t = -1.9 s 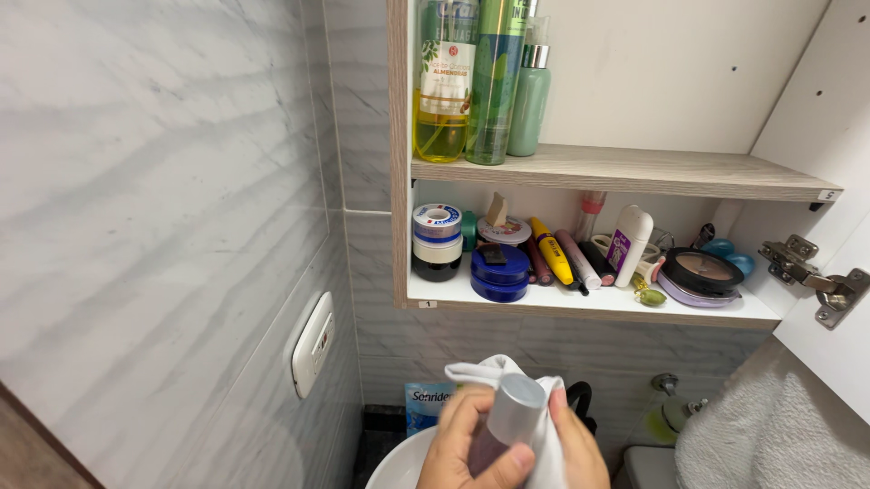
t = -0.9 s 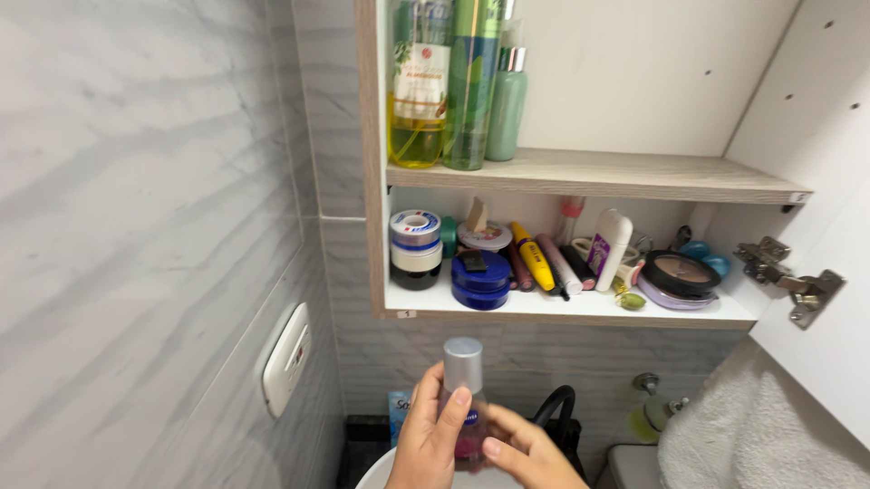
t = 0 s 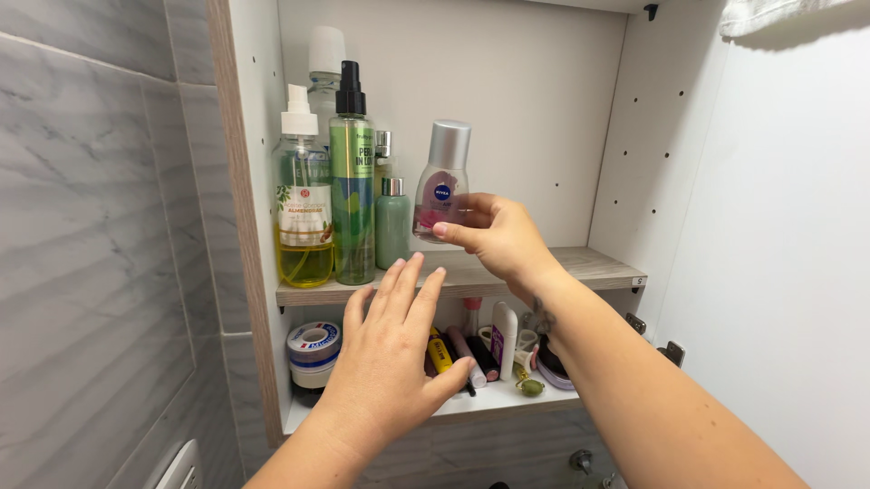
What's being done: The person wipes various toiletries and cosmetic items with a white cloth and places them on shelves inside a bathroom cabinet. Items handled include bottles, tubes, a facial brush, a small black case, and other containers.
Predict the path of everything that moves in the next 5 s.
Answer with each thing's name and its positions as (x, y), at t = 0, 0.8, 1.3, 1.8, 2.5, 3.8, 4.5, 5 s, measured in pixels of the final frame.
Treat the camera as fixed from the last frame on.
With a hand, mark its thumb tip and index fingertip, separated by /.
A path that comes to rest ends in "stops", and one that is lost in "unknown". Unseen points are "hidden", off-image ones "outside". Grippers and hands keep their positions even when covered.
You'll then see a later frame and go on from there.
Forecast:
small Nivea bottle with silver cap: (440, 187) (423, 222) (441, 214) (424, 211) stops
left hand: (467, 363)/(434, 272) (447, 348)/(415, 266) (443, 345)/(408, 268) (441, 349)/(409, 270) (439, 356)/(407, 277) outside outside outside
right hand: (438, 228)/(451, 202) (426, 261)/(432, 241) (443, 254)/(448, 236) (420, 249)/(438, 221) (434, 237)/(457, 204) outside outside outside

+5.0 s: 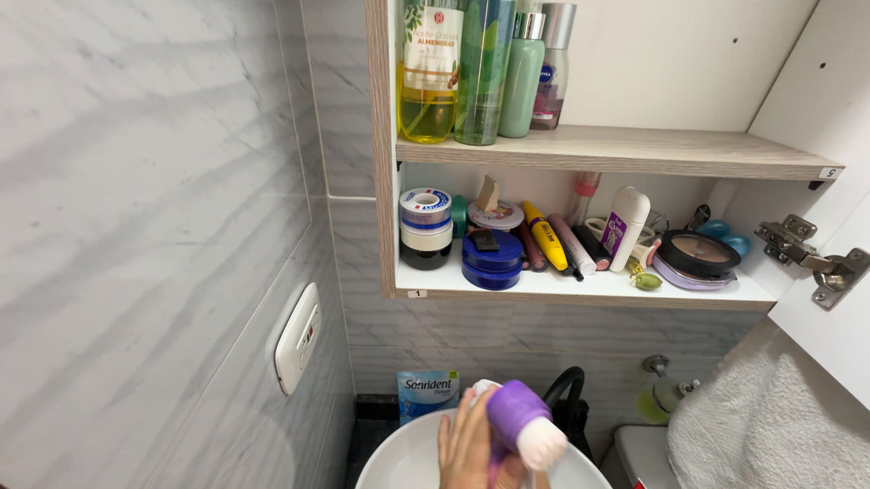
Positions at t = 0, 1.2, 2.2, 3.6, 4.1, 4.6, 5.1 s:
white cloth: (484, 394) (484, 395) (477, 355) stops
purple and pink facial brush: (517, 441) (500, 355) (599, 84) (566, 93) stops
left hand: (516, 449)/(479, 395) (487, 392)/(459, 333) (458, 360)/(459, 343) (461, 361)/(465, 349) (460, 359)/(465, 346) stops
right hand: (489, 415)/(492, 388) (508, 354)/(491, 337) (585, 80)/(591, 75) (555, 93)/(578, 83) (553, 102)/(571, 94) (552, 113)/(568, 99) (553, 112)/(573, 100)

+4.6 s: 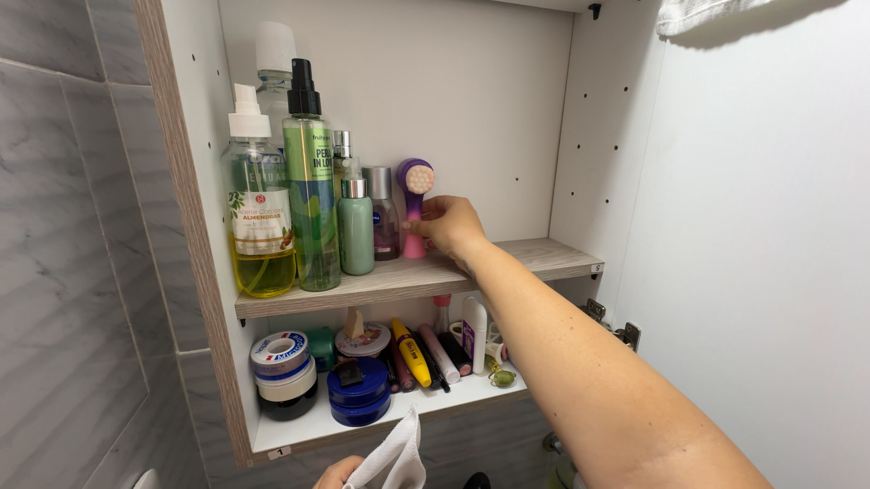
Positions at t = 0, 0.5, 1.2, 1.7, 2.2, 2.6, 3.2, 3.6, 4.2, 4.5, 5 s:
white cloth: (391, 458) (391, 459) outside outside outside outside outside outside outside stops
stack of black and white nail files: hidden hidden hidden hidden outside outside outside outside outside outside (400, 486)
left hand: (373, 476)/(377, 461) (369, 474)/(373, 460) outside/(374, 425) outside/(399, 468) outside outside outside outside outside outside outside/(334, 482)
right hand: (405, 227)/(419, 213) (405, 227)/(422, 213) (440, 208)/(460, 182) outside outside/(532, 477) outside outside/(531, 484) outside outside outside outside/(417, 445)

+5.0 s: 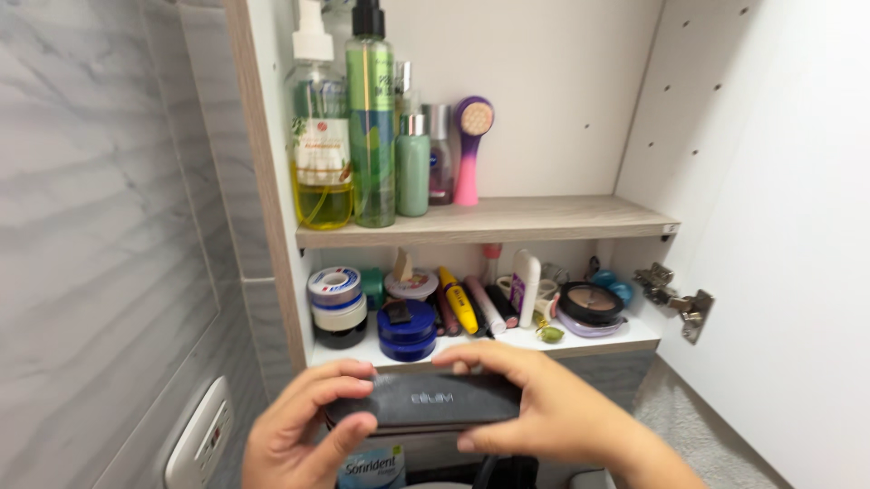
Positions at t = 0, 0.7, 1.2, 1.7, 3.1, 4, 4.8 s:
white cloth: outside outside outside outside outside outside (493, 486)
stack of black and white nail files: (424, 401) (499, 190) (491, 200) (496, 198) (485, 195) stops
left hand: (369, 422)/(366, 389) (428, 221)/(422, 205) (437, 213)/(433, 190) (440, 203)/(440, 188) (466, 268)/(466, 243) outside outside
right hand: (469, 451)/(442, 367) (523, 218)/(508, 178) (516, 222)/(501, 185) (513, 215)/(498, 185) (567, 230)/(579, 211) (487, 487)/(465, 485) (591, 434)/(551, 421)

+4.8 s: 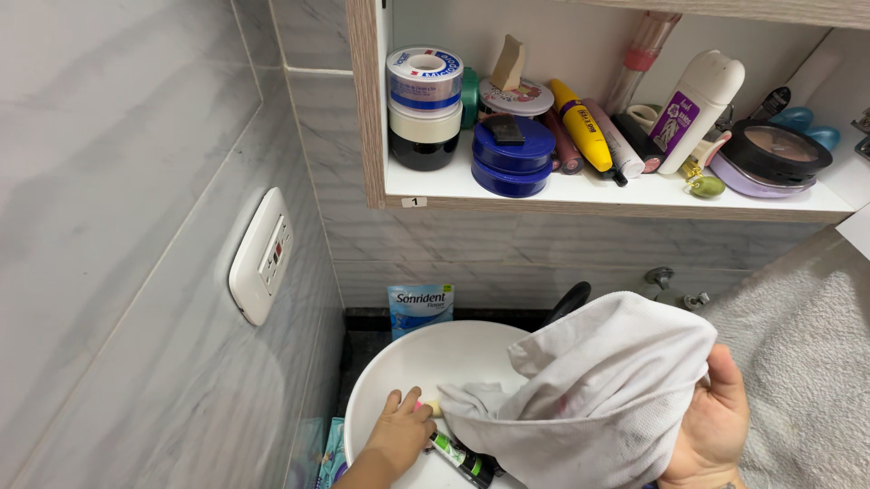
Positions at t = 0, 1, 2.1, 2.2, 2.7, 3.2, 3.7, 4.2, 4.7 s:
white cloth: (598, 394) (507, 429) (517, 399) (528, 401) (548, 388) hidden hidden hidden hidden
green and black face mask tube: (458, 455) hidden (482, 312) (483, 315) (491, 360) (490, 347) outside outside outside
left hand: (424, 439)/(426, 433) (575, 339)/(535, 346) (444, 229)/(467, 248) (447, 250)/(451, 258) (438, 228)/(506, 245) (500, 226)/(557, 257) (665, 206)/(633, 174) (778, 202)/(760, 106) (737, 169)/(728, 76)
right hand: (719, 353)/(671, 331) (496, 393)/(495, 359) (501, 373)/(508, 326) (497, 371)/(502, 330) (487, 388)/(479, 366) (523, 424)/(492, 387) outside outside outside

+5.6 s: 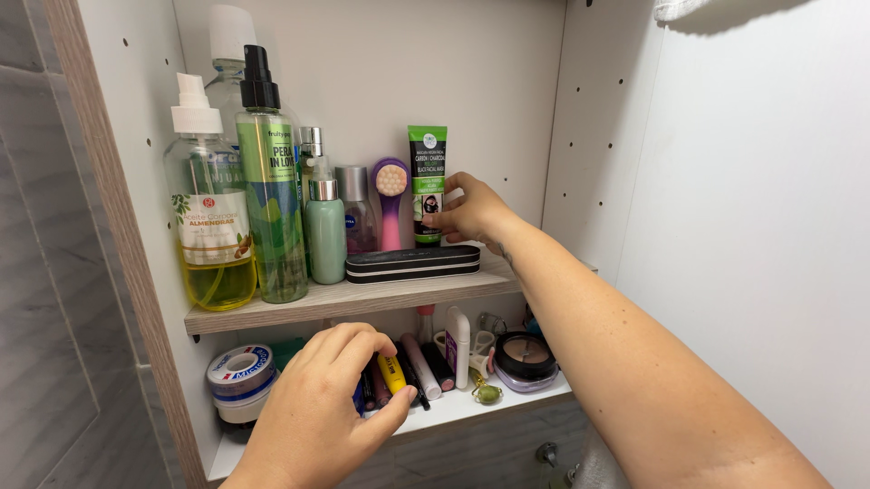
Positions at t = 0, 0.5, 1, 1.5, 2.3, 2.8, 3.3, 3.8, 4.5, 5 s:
green and black face mask tube: (428, 186) (430, 186) (412, 216) stops
small round pink cap: hidden hidden hidden hidden outside outside (324, 470) (330, 330) stops
left hand: (405, 395)/(385, 353) (407, 391)/(387, 345) (404, 424)/(382, 386) outside outside outside outside/(337, 481) (338, 354)/(339, 323) stops
right hand: (426, 221)/(439, 196) (430, 219)/(449, 188) (440, 162)/(465, 144) outside outside outside (384, 380)/(381, 351) (360, 146)/(377, 100) (380, 190)/(377, 144) (388, 196)/(378, 156)

